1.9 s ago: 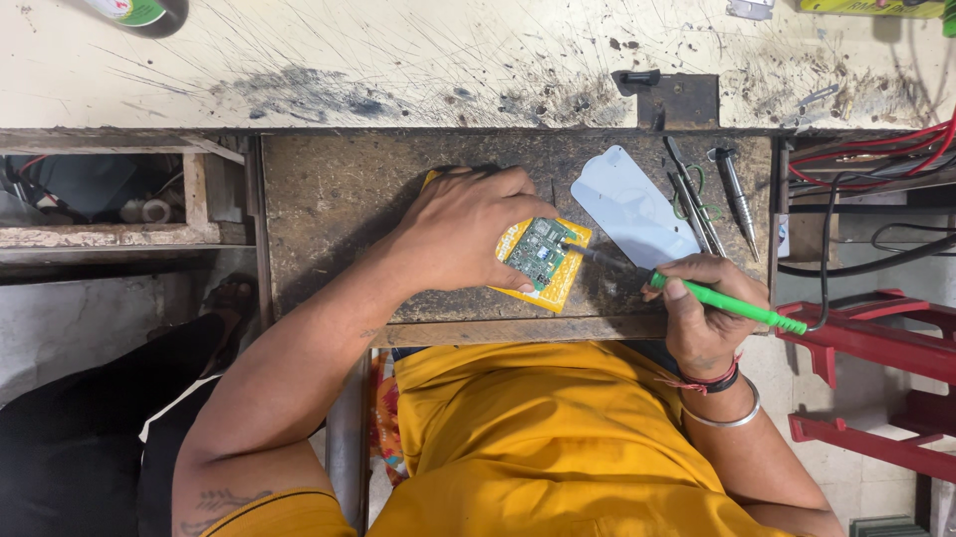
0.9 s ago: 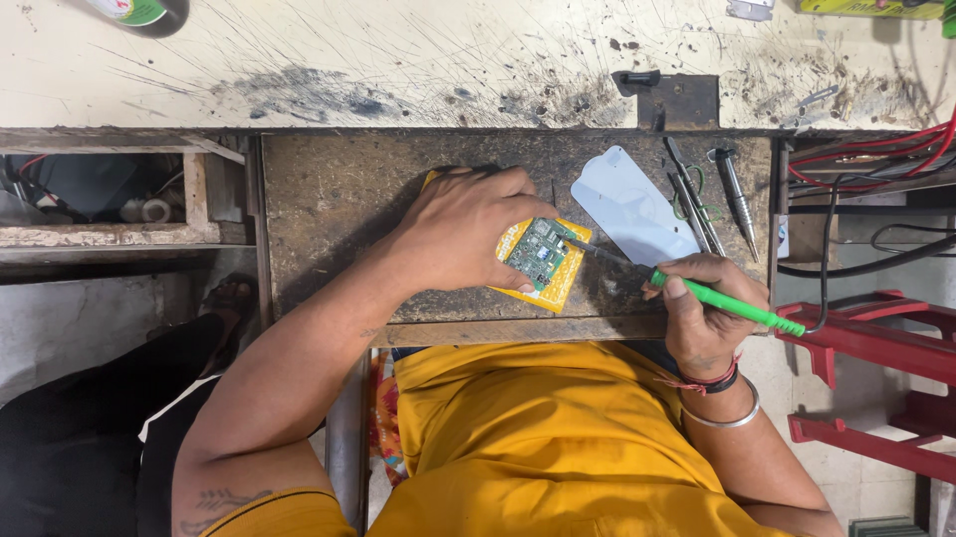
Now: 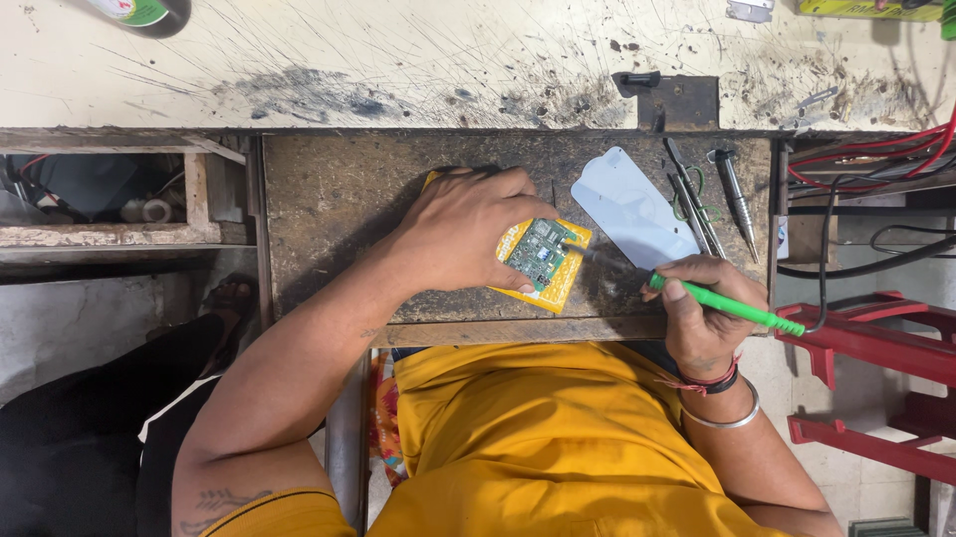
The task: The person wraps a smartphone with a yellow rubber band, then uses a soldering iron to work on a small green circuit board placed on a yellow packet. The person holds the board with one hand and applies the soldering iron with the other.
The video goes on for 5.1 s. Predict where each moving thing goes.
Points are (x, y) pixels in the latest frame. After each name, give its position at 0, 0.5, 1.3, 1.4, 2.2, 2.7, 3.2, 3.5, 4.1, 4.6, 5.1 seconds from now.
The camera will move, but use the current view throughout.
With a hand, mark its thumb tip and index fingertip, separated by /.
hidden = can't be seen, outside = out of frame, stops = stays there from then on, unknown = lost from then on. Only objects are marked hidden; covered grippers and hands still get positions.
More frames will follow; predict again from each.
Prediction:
green-handled soldering iron: (681, 289) (680, 288) (680, 287) (680, 287) (682, 289) (681, 288) (681, 288) (690, 291) (712, 273) (702, 270) (704, 271)
left hand: (520, 296)/(552, 217) (520, 295)/(552, 218) (522, 298)/(552, 216) (522, 298)/(553, 216) (520, 297)/(552, 217) (521, 294)/(553, 218) (519, 292)/(553, 219) (520, 296)/(552, 217) (524, 453)/(541, 424) outside outside
right hand: (673, 274)/(667, 271) (673, 275)/(667, 272) (673, 274)/(668, 271) (672, 275)/(668, 272) (673, 275)/(668, 272) (675, 275)/(669, 271) (674, 277)/(668, 272) (691, 281)/(685, 272) (723, 272)/(718, 261) (711, 267)/(704, 256) (710, 268)/(707, 258)

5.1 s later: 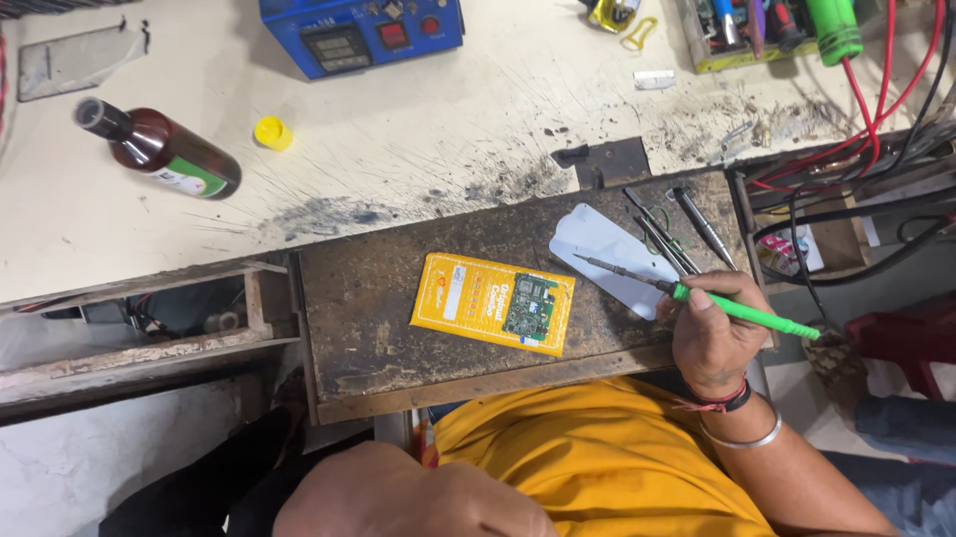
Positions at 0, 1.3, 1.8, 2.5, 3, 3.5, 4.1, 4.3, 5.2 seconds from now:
green-handled soldering iron: (696, 297) (699, 296) (703, 295) (704, 301) (651, 334) (627, 350) stops
small green circuit board: (530, 307) (530, 307) (537, 308) (533, 296) (544, 288) stops
left hand: outside (522, 351)/(513, 277) (510, 331)/(532, 275) (519, 291)/(521, 264) stops
right hand: (701, 294)/(697, 284) (705, 293)/(698, 283) (715, 294)/(708, 283) (716, 301)/(713, 289) (638, 326)/(645, 312) (619, 347)/(623, 331) stops

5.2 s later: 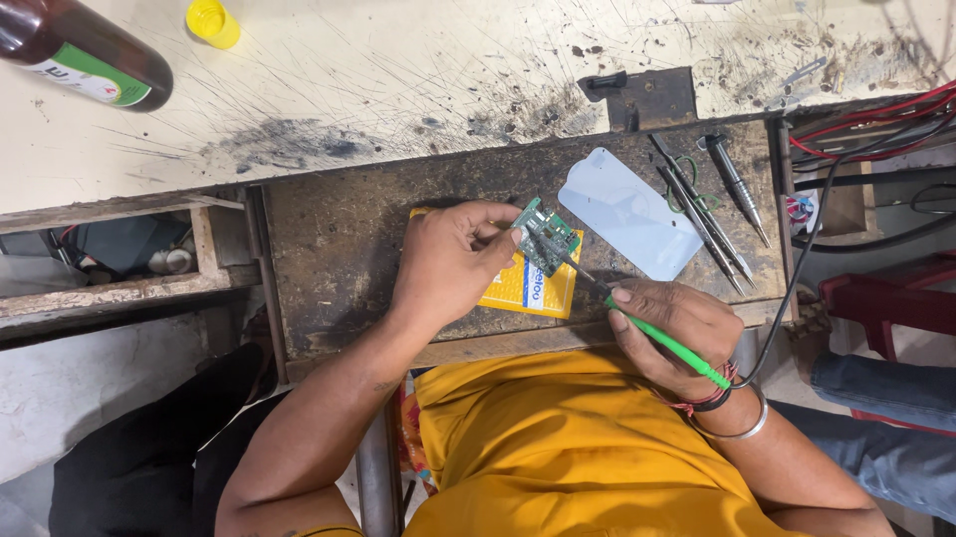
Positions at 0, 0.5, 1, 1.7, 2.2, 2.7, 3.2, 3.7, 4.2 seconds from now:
right hand: (618, 306)/(623, 293) (621, 304)/(627, 290) (624, 301)/(629, 288) (624, 299)/(630, 286) (627, 289)/(631, 277) stops

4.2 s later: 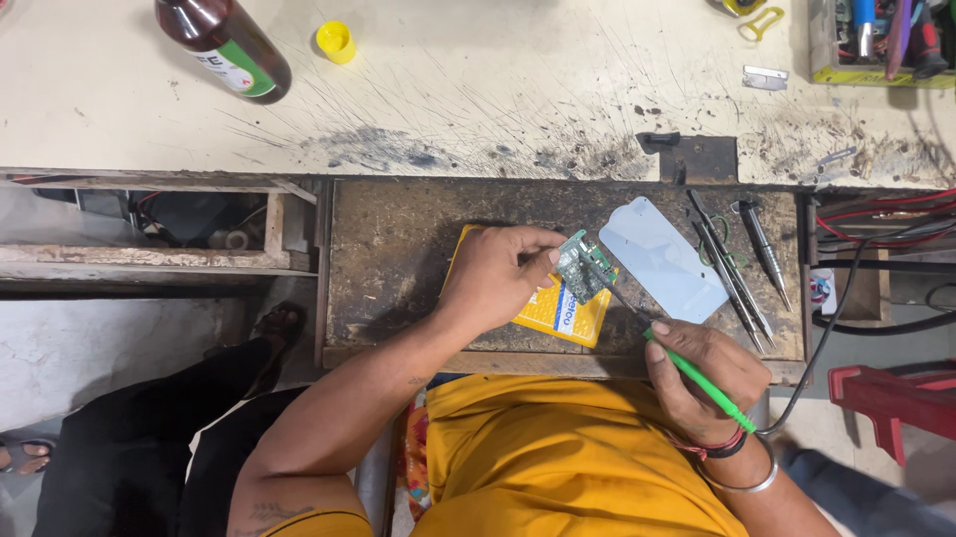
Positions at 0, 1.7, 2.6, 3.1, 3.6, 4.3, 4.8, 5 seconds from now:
green-handled soldering iron: (662, 346) (654, 292) (656, 364) stops
small green circuit board: (584, 267) (578, 239) (579, 274) stops
left hand: (556, 258)/(564, 247) (567, 231)/(574, 211) (553, 265)/(555, 251) stops
right hand: (656, 339)/(662, 329) (644, 283)/(651, 270) (648, 353)/(656, 341) (648, 353)/(652, 340) (647, 353)/(649, 339) stops

